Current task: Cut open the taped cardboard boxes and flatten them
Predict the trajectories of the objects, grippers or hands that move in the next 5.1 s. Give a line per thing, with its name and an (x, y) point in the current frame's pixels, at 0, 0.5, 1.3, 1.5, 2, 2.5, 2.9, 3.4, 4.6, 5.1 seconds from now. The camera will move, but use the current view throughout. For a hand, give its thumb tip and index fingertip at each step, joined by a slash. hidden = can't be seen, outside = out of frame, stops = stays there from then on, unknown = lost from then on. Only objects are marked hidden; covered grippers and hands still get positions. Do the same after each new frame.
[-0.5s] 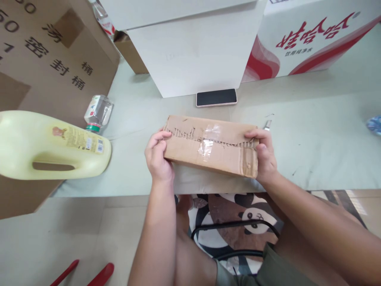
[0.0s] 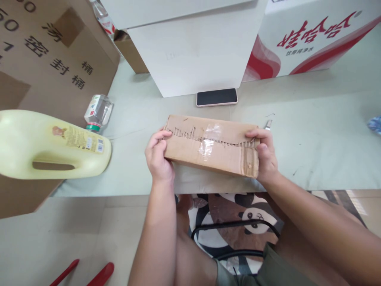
brown cardboard box with perforated taped seam: (211, 146) (211, 146) (211, 146) (211, 146) (211, 145) (214, 139) (225, 139) (221, 140) (198, 128) (225, 138)
white utility knife: (268, 126) (268, 126) (268, 126) (268, 126) (268, 126) hidden hidden hidden (265, 140) (371, 88)
left hand: (163, 142)/(169, 136) (163, 143)/(169, 136) (163, 142)/(169, 136) (163, 142)/(169, 137) (163, 143)/(169, 136) (166, 142)/(174, 136) (178, 148)/(182, 136) (168, 142)/(177, 134) (146, 143)/(147, 137) (175, 142)/(180, 136)
right hand: (259, 145)/(246, 139) (259, 145)/(245, 139) (258, 145)/(245, 138) (259, 144)/(245, 138) (257, 142)/(244, 136) (265, 123)/(248, 125) (273, 127)/(254, 123) (271, 144)/(262, 136) (253, 142)/(256, 138) (321, 108)/(306, 94)

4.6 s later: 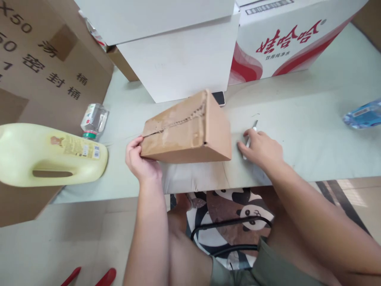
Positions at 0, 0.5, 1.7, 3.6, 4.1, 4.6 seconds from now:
brown cardboard box with perforated taped seam: (188, 131) (210, 140) (205, 135) (171, 129) (163, 122) (154, 114)
white utility knife: (250, 139) (320, 92) (315, 121) (237, 136) (231, 130) (222, 139)
left hand: (138, 148)/(139, 142) (164, 146)/(169, 140) (155, 145)/(160, 140) (145, 136)/(158, 135) unknown
right hand: (240, 141)/(243, 137) (286, 110)/(273, 98) (297, 113)/(294, 115) (231, 143)/(235, 140) (241, 140)/(229, 132) (232, 150)/(220, 141)

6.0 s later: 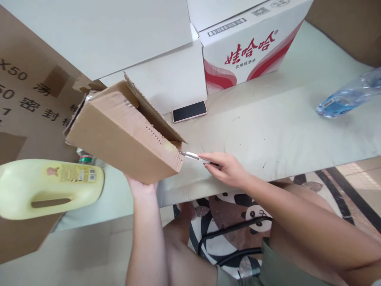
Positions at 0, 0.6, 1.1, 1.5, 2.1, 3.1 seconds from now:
brown cardboard box with perforated taped seam: (128, 133) (134, 132) (172, 134) (169, 135) (183, 143) (183, 143)
white utility knife: (196, 157) (208, 136) (208, 136) hidden hidden hidden
left hand: (122, 156)/(135, 148) (135, 156)/(145, 150) (149, 151)/(158, 153) (155, 155)/(160, 148) (150, 160)/(162, 154) (157, 157)/(166, 155)
right hand: (207, 165)/(195, 159) (211, 158)/(206, 147) (208, 160)/(201, 146) (209, 158)/(203, 144) (207, 159)/(203, 146) (218, 136)/(216, 136)

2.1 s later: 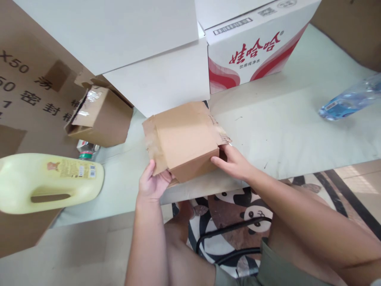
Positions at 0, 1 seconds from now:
right hand: (210, 158)/(206, 145) (221, 135)/(219, 135)

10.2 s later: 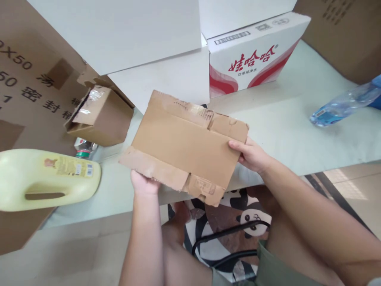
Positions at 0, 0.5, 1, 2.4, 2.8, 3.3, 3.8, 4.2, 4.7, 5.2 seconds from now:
brown cardboard box with perforated taped seam: (186, 147) (235, 106) (297, 56) stops
brown cardboard box with shiny tape: (100, 116) (100, 116) (100, 116) (167, 147) (191, 172) (176, 161) (169, 130) (195, 140) (191, 141) (188, 143)
left hand: (137, 156)/(143, 148) (145, 157)/(150, 156) (141, 156)/(146, 158) (90, 185)/(97, 181) (148, 159)/(150, 146) unknown

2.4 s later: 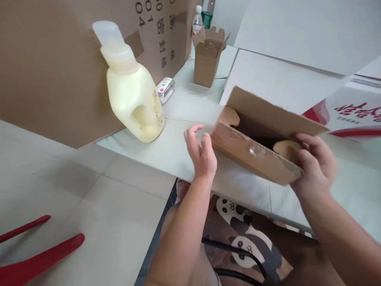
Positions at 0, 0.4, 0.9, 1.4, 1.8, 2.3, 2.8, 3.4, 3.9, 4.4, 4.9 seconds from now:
white utility knife: (283, 155) (283, 155) (283, 155) (283, 155) (283, 155) (283, 155) (283, 155) (283, 155) (283, 155) (283, 155) (302, 168)
brown cardboard box with shiny tape: (265, 139) (300, 177) (262, 157) (276, 126) (293, 149) (288, 148) (284, 148) (281, 148) (277, 159) (267, 167) (269, 167)
left hand: (203, 131)/(206, 131) (269, 141)/(264, 130) unknown
right hand: (293, 148)/(288, 136) (360, 189)/(318, 178) (319, 176)/(297, 172) (318, 187)/(313, 166) (341, 180)/(330, 164) (316, 179)/(319, 167) (312, 181)/(313, 170) (311, 184)/(309, 173) (316, 196)/(312, 194) (282, 172)/(278, 162) (306, 168)/(301, 159)

